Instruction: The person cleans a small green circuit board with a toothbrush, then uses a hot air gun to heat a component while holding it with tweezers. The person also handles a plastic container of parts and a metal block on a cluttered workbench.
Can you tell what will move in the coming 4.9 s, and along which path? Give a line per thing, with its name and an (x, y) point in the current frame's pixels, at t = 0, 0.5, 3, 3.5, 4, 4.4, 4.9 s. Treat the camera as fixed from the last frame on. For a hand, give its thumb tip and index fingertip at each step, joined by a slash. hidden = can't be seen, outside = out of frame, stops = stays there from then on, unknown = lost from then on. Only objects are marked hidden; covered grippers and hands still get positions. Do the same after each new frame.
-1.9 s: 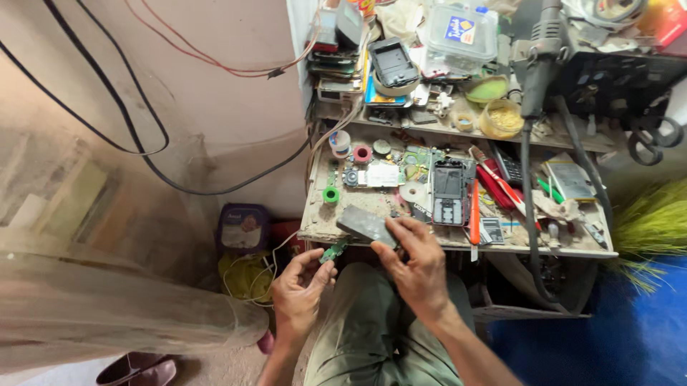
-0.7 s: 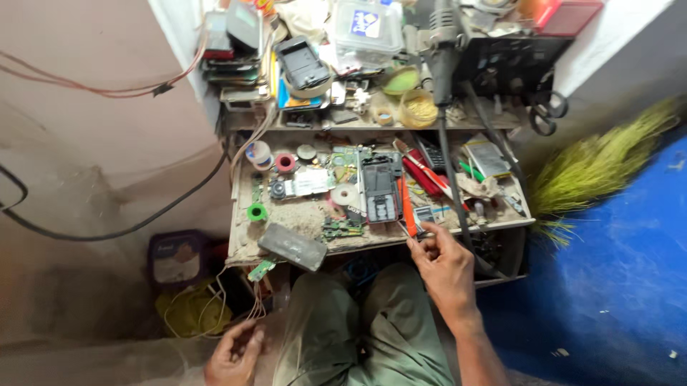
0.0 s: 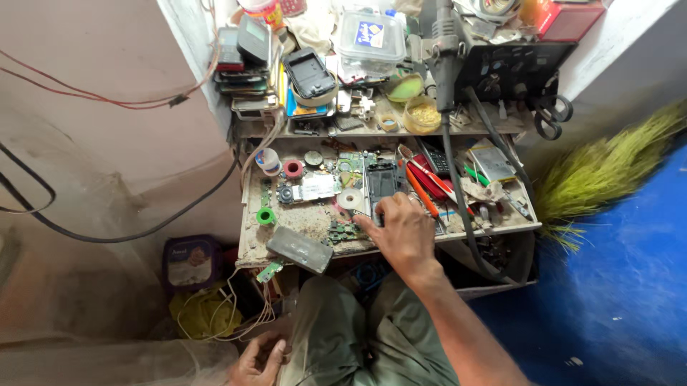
metal tweezers: (366, 184) (378, 187) hidden hidden hidden (329, 362) hidden
hot air gun with hose: (445, 51) (445, 51) (445, 51) (445, 51) (445, 51) (450, 54) (386, 256)
right hand: (361, 217)/(381, 213) (386, 200)/(395, 206) (500, 104)/(512, 94) (503, 100)/(514, 90) (451, 95)/(467, 90) (449, 77)/(468, 65) (404, 310)/(427, 278)

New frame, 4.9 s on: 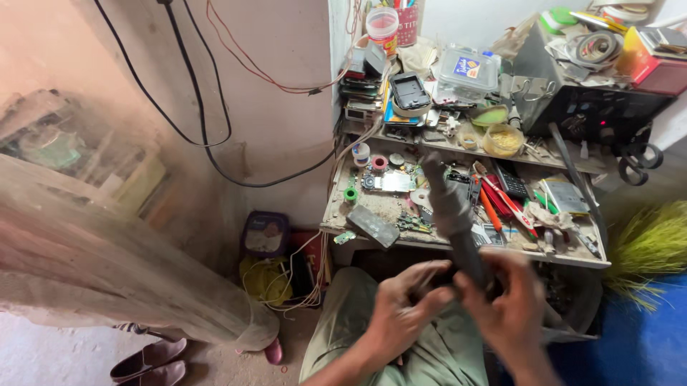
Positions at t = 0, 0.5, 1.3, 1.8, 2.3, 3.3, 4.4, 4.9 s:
hot air gun with hose: (455, 227) (449, 270) (405, 197) (377, 187) (368, 187) stops
left hand: (445, 293)/(442, 277) (453, 286)/(465, 295) (355, 274)/(360, 273) (356, 256)/(359, 262) (356, 250)/(359, 259) (356, 246)/(359, 256) stops
right hand: (463, 273)/(490, 251) (445, 337)/(474, 314) (396, 166)/(407, 168) (360, 154)/(375, 153) (351, 156)/(366, 156) stops

